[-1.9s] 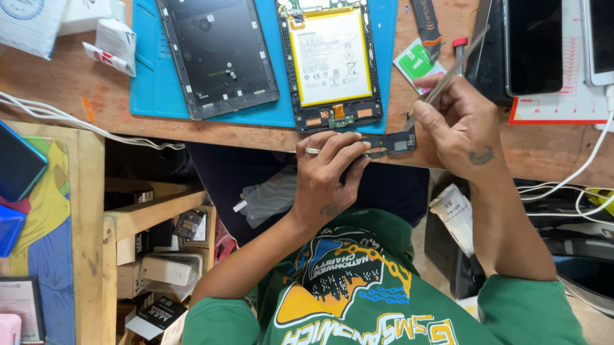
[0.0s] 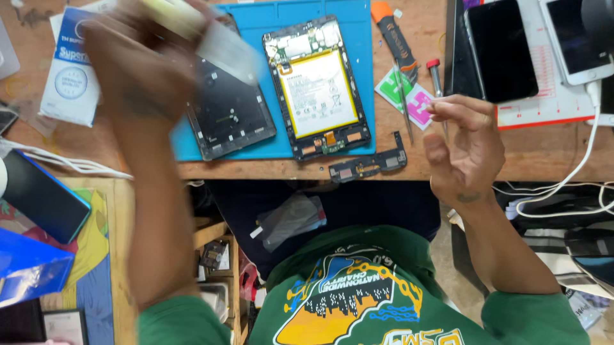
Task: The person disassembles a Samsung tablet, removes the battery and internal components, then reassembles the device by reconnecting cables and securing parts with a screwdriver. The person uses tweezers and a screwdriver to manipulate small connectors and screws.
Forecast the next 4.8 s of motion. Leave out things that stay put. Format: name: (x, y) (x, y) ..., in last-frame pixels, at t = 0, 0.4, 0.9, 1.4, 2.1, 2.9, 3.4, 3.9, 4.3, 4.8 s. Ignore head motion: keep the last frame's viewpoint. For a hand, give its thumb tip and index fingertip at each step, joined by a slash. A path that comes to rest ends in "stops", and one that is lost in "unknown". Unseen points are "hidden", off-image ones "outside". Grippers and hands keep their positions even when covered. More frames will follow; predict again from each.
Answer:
metal tweezers: (403, 103) (403, 103) (403, 103) (403, 103) (403, 103) (403, 103) (403, 103) (403, 103) (395, 105) (395, 133)
small translucent squeeze bottle with needle tip: (217, 43) (436, 163) (438, 163) (432, 163) (459, 148) hidden hidden (410, 17) hidden hidden
left hand: (219, 62)/(193, 45) (426, 183)/(405, 141) (346, 185)/(337, 167) (347, 184)/(339, 168) (346, 184)/(338, 168) (347, 186)/(340, 175) stops
right hand: (421, 136)/(439, 107) (420, 177)/(438, 139) (435, 176)/(426, 152) (441, 175)/(421, 156) (434, 161)/(452, 130) unknown

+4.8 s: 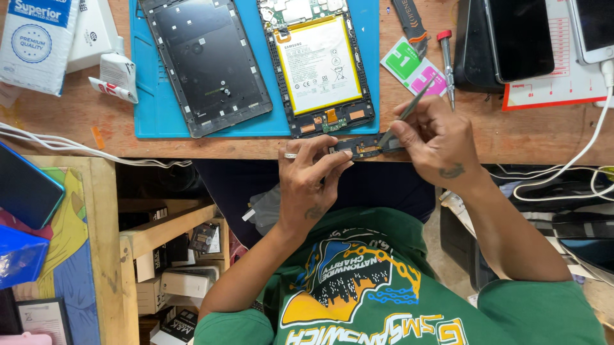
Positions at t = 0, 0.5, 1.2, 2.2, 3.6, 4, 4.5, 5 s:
metal tweezers: (408, 110) (403, 113) (403, 113) (400, 116) (391, 115) (391, 115) (446, 91) (385, 117)
right hand: (395, 125)/(402, 113) (388, 128)/(396, 116) (388, 129)/(397, 117) (383, 131)/(389, 121) (376, 130)/(382, 121) (377, 131)/(382, 121) (418, 104)/(420, 103) (376, 132)/(380, 127)

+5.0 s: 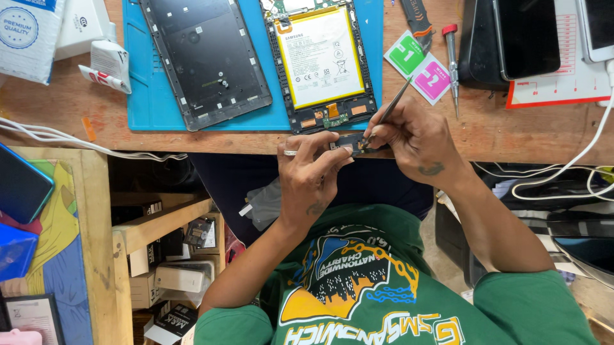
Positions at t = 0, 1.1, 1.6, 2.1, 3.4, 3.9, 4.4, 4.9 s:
metal tweezers: (389, 111) (389, 108) (388, 109) (399, 102) (403, 143) (403, 140) (461, 111) (466, 125)
black plastic speaker bracket: (360, 144) (359, 143) (358, 142) (360, 143) (361, 146) (360, 146) (366, 148) (383, 161)
left hand: (350, 160)/(348, 151) (350, 159)/(347, 150) (350, 159)/(347, 150) (350, 158)/(347, 148) (351, 160)/(345, 151) (349, 159)/(343, 152) (343, 158)/(332, 160) (360, 178)/(354, 171)
right hand: (378, 127)/(383, 122) (376, 123)/(380, 119) (375, 121)/(378, 117) (386, 116)/(390, 112) (381, 150)/(390, 135) (380, 149)/(389, 135) (446, 128)/(439, 119) (429, 148)/(432, 127)

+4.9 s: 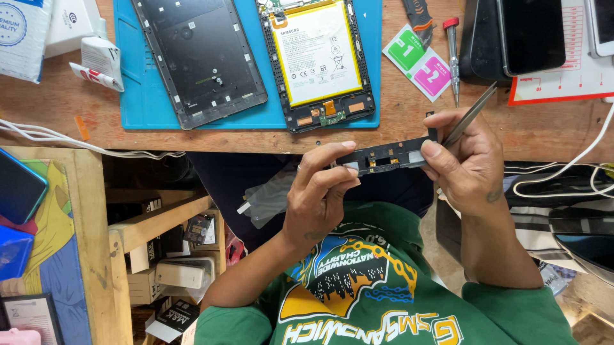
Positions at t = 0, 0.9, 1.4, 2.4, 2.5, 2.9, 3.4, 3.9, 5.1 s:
metal tweezers: (466, 121) (466, 158) (482, 152) (444, 119) (443, 133) (464, 148) (428, 147) stops
black plastic speaker bracket: (382, 158) (379, 153) (384, 155) (361, 149) stops
left hand: (358, 176)/(351, 169) (386, 161)/(351, 131) (384, 172)/(355, 130) (354, 166)/(342, 141) (354, 165)/(342, 140) (350, 161)/(342, 136) stops
right hand: (428, 145)/(432, 123) (423, 153)/(456, 122) (432, 150)/(466, 116) (446, 135)/(452, 104) (445, 148)/(442, 122) (466, 157)/(434, 147) (402, 149)/(402, 142) stops

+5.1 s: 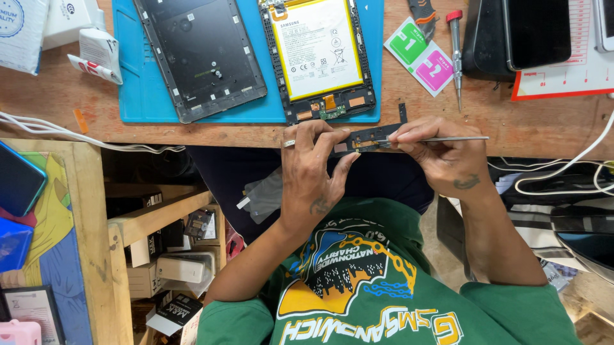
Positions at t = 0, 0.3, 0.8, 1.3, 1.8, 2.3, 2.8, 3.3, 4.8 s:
metal tweezers: (432, 139) (453, 123) (461, 128) (447, 136) (439, 149) (446, 140) (442, 144) (421, 169) hidden
black plastic speaker bracket: (364, 140) (366, 139) (369, 139) (379, 157) (386, 160) (380, 168) (384, 159) (380, 183) (319, 103)
left hand: (355, 155)/(345, 131) (355, 156)/(345, 132) (355, 151)/(345, 134) (355, 149)/(346, 160) (393, 161)/(373, 158) (356, 133)/(349, 139) (391, 155)/(371, 149) (380, 192)/(376, 162) (274, 113)/(263, 102)
right hand: (402, 144)/(404, 139) (422, 129)/(429, 124) (445, 129)/(437, 109) (417, 140)/(426, 123) (409, 154)/(418, 141) (418, 143)/(424, 130) (414, 146)/(422, 132) (399, 178)/(397, 157) (362, 109)/(361, 72)

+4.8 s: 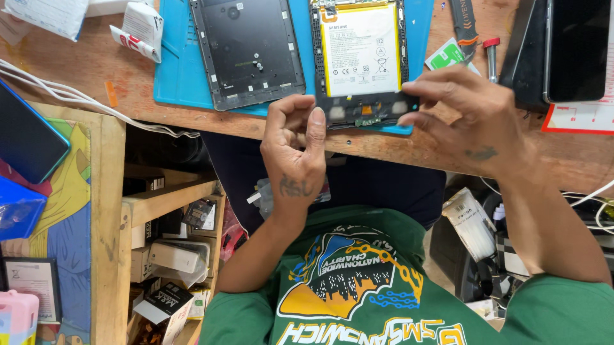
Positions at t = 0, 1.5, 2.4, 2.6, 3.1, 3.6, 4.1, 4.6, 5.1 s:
black plastic speaker bracket: (366, 109) (368, 112) (367, 111) (366, 112) (366, 113) (366, 112) (367, 113) (353, 113) (351, 115)
left hand: (322, 113)/(310, 100) (339, 127)/(333, 102) (347, 132)/(346, 103) (347, 131)/(347, 103) (348, 131)/(345, 103) (347, 129)/(347, 103) (341, 132)/(335, 110) (338, 130)/(334, 104) (337, 131)/(332, 101)
right hand: (403, 121)/(411, 86) (395, 128)/(403, 95) (385, 128)/(388, 102) (385, 129)/(388, 101) (382, 130)/(388, 100) (381, 127)/(384, 102) (380, 128)/(387, 101) (354, 133)/(350, 105) (353, 132)/(353, 106)

